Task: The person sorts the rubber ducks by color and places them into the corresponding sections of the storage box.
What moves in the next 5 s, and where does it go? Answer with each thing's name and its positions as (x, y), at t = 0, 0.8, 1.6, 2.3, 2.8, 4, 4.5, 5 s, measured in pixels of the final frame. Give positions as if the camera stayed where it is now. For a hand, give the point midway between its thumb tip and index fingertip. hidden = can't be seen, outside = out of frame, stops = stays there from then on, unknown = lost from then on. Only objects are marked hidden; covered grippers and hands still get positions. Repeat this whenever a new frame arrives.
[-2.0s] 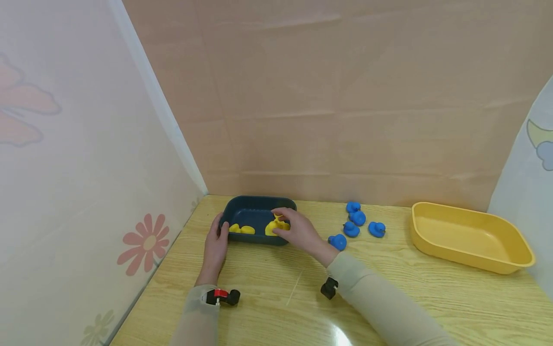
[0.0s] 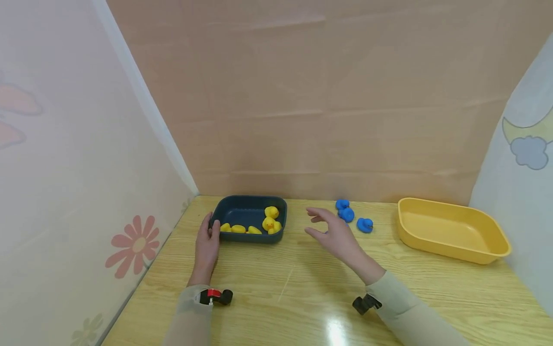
yellow plastic tray: (452, 231) (452, 231) (452, 231) (452, 231) (452, 231) (450, 228) (442, 229) (428, 226)
left hand: (214, 218) (232, 211) (280, 209) (322, 217) (333, 225) (332, 233) stops
right hand: (311, 222) (351, 223) (398, 225) (450, 230) (482, 234) (506, 242) (499, 240) (484, 236)

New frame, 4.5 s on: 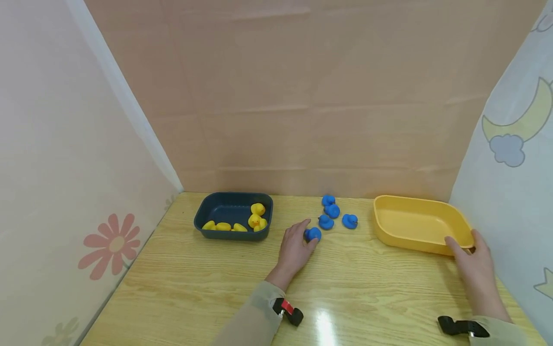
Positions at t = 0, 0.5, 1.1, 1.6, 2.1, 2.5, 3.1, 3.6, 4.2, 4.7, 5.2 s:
yellow plastic tray: (423, 225) (410, 223) (405, 222) stops
blue rubber duck: (314, 235) (313, 235) (311, 232) (320, 226) (339, 219) (358, 219) (376, 220) (377, 223) (388, 212) stops
left hand: (318, 231) (318, 233) (318, 233) (325, 226) (345, 219) (364, 218) (383, 222) (382, 222) (360, 221) (340, 220) (334, 221)
right hand: (477, 236) (463, 231) (457, 230) stops

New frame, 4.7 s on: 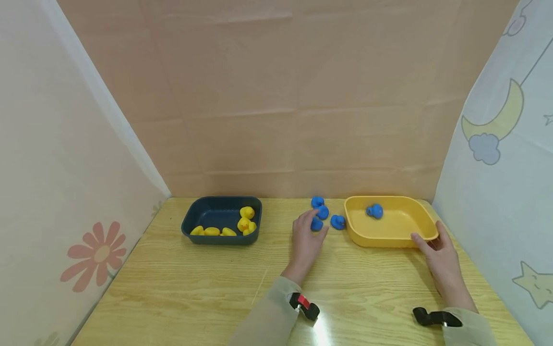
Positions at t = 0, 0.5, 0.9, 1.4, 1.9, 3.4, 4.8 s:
blue rubber duck: (316, 225) (315, 224) (315, 224) (317, 224) (316, 227) (346, 221) (361, 228)
left hand: (329, 220) (323, 221) (323, 221) (324, 224) (323, 227) (352, 223) (368, 224)

